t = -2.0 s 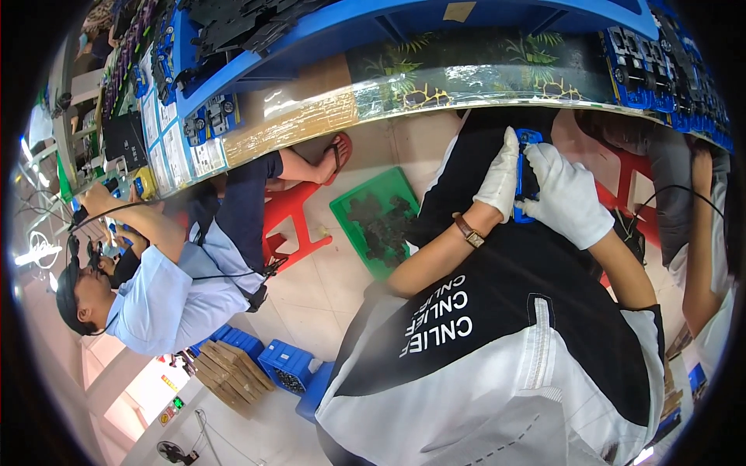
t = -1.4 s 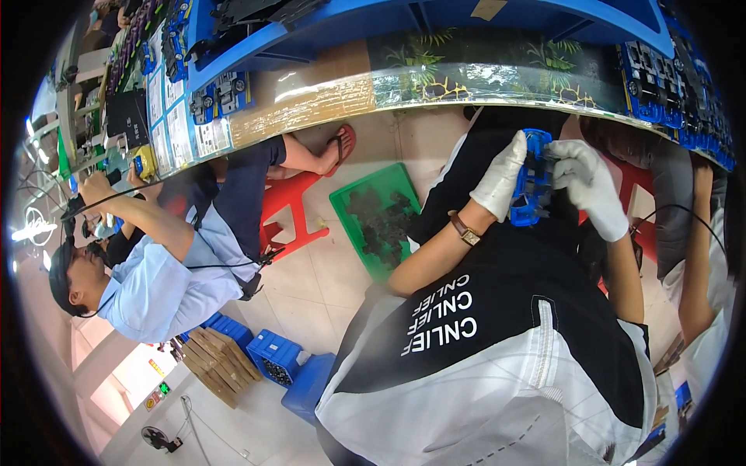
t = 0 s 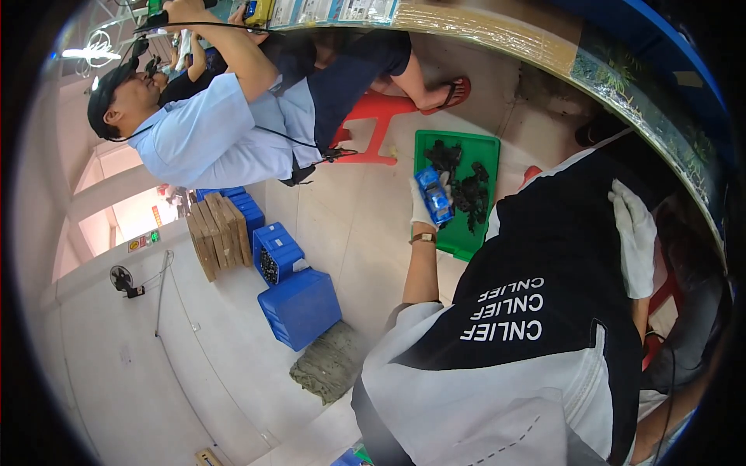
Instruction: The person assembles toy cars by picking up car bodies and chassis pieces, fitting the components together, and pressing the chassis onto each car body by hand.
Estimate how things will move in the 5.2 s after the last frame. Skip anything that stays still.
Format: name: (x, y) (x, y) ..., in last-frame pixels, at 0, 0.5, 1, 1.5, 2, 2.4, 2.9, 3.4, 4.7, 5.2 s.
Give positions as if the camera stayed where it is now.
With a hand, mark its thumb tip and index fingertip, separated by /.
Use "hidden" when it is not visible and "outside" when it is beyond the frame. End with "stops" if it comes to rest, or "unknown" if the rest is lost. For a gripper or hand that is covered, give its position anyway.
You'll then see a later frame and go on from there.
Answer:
blue toy car body: (435, 196) (637, 226) hidden hidden hidden hidden hidden hidden hidden hidden
blue toy car body: hidden hidden hidden hidden hidden hidden (686, 255) (685, 243) (688, 206) (697, 207)
left hand: (408, 178)/(437, 175) (652, 219)/(664, 185) unknown
right hand: (621, 203)/(620, 186) (630, 268)/(623, 251) unknown

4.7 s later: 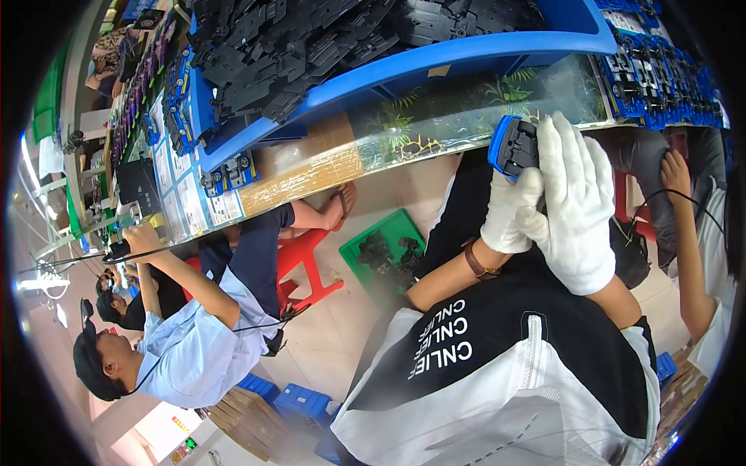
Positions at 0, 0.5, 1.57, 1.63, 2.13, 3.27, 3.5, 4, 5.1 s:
blue toy car body: (521, 155) (518, 157) (524, 161) (525, 161) (524, 157) (538, 155) (529, 155) (516, 163) (498, 181)
black chassis plate: (527, 151) (521, 162) (525, 168) (526, 169) (521, 164) (528, 172) (524, 170) (513, 174) (495, 196)
left hand: (508, 158)/(537, 128) (525, 159)/(511, 119) (529, 161)/(511, 121) (532, 162)/(511, 120) (537, 159)/(511, 120) (536, 164)/(521, 133) (520, 155)/(508, 129) (509, 162)/(509, 141) (489, 187)/(476, 158)
right hand: (522, 196)/(551, 129) (558, 203)/(583, 153) (554, 212)/(577, 160) (555, 211)/(576, 158) (560, 196)/(567, 146) (550, 192)/(563, 150) (555, 192)/(562, 152) (547, 201)/(555, 158) (517, 210)/(527, 165)

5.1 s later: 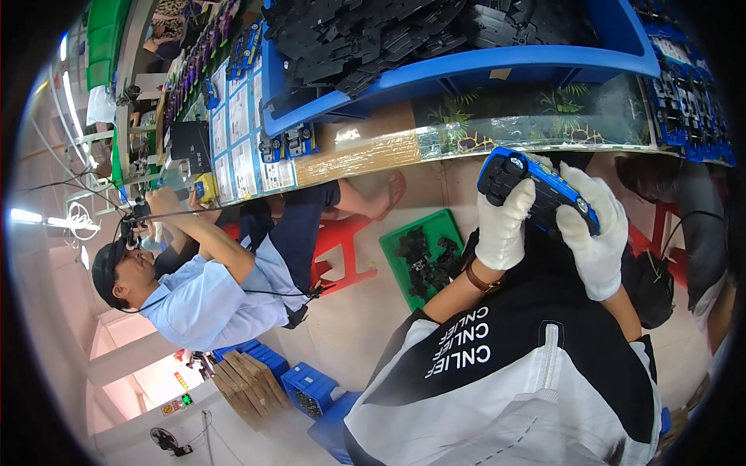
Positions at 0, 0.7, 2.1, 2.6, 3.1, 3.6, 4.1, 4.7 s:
blue toy car body: (542, 184) (562, 213) (574, 247) (578, 240) (579, 238) (579, 238) (575, 240) (575, 229)
black chassis plate: (537, 198) (555, 227) (571, 264) (577, 255) (578, 247) (575, 254) (576, 251) (578, 240)
left hand: (534, 188)/(525, 160) (533, 194)/(542, 178) (565, 272)/(563, 217) (564, 253)/(558, 223) (562, 243)/(563, 220) (562, 256)/(556, 223) (562, 251)/(558, 225) (560, 241)/(561, 222)
right hand: (556, 215)/(570, 174) (566, 240)/(582, 206) (581, 270)/(609, 229) (602, 254)/(615, 223) (609, 257)/(615, 216) (577, 258)/(602, 221) (570, 260)/(610, 213) (569, 255)/(610, 203)

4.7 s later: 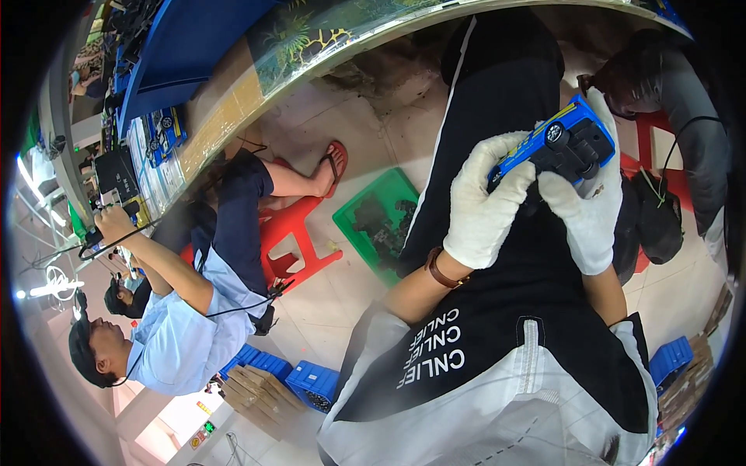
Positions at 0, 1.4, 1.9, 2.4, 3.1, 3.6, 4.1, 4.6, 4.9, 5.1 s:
blue toy car body: (548, 146) (548, 143) (531, 150) (505, 145) (487, 143) (516, 145) (521, 203) (510, 163) stops
black chassis plate: (557, 161) (549, 150) (532, 167) (507, 159) (483, 153) (515, 154) (522, 205) (505, 170) (498, 178) (499, 177)
left hand: (529, 169)/(524, 139) (540, 168)/(506, 119) (540, 178)/(519, 121) (510, 158)/(482, 112) (452, 134)/(463, 104) (476, 139)/(474, 116) (539, 187)/(543, 176) (497, 153)/(500, 122) (494, 158)/(491, 130) (495, 160)/(492, 130)
right hand: (549, 185)/(591, 100) (543, 182)/(553, 130) (533, 202)/(545, 137) (512, 206)/(521, 137) (509, 196)/(517, 152) (562, 152)/(561, 119) (554, 145)/(540, 115) (516, 220)/(543, 138) (512, 222)/(536, 145) (510, 216)/(536, 142)

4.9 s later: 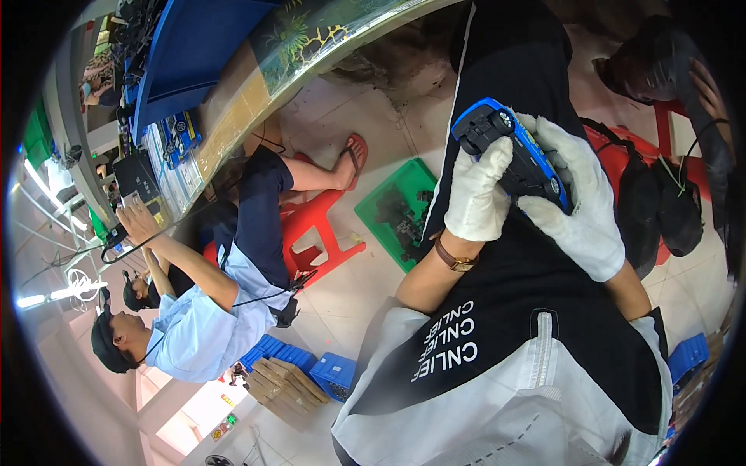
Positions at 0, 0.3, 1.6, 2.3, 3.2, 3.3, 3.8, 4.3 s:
blue toy car body: (518, 150) (518, 150) (169, 168) (162, 166) stops
black chassis plate: (511, 163) (511, 162) (167, 170) (158, 167) stops
blue toy car body: hidden hidden hidden outside (531, 82) (528, 86) (517, 102) (508, 103)
left hand: (505, 142)/(501, 113) (506, 144)/(501, 114) (164, 170)/(169, 167) (448, 40)/(546, 23) (422, 82)/(507, 34) (418, 79)/(501, 34) (420, 87)/(500, 51) (418, 84)/(491, 51)
right hand: (525, 208)/(548, 128) (523, 202)/(546, 124) (615, 110)/(621, 79) (640, 97)/(639, 71) (562, 146)/(603, 80) (556, 162)/(612, 77) unknown

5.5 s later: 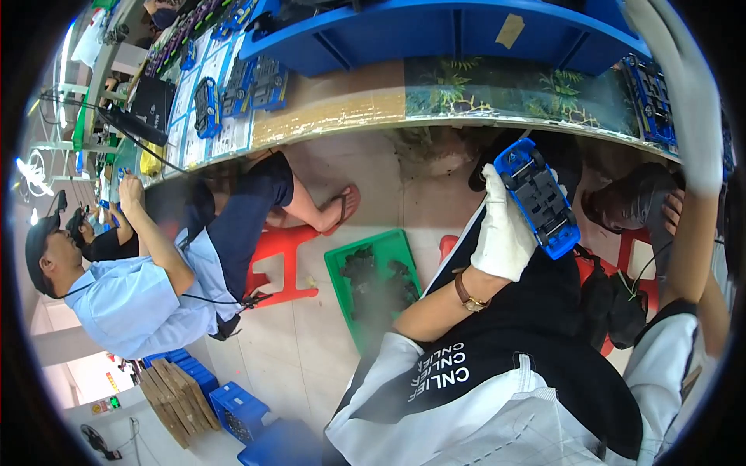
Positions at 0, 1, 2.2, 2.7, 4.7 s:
blue toy car body: (537, 198) (519, 184) (521, 187) (517, 190) (236, 109)
black chassis plate: hidden (515, 181) (511, 194) (508, 196) hidden
left hand: (481, 166)/(536, 159) (479, 188)/(522, 165) (511, 182)/(507, 160) (509, 180)/(506, 168) (247, 135)/(242, 123)
right hand: (638, 19)/outside (530, 219)/(534, 181) (536, 237)/(550, 194) (530, 236)/(543, 194) (634, 139)/(645, 125)

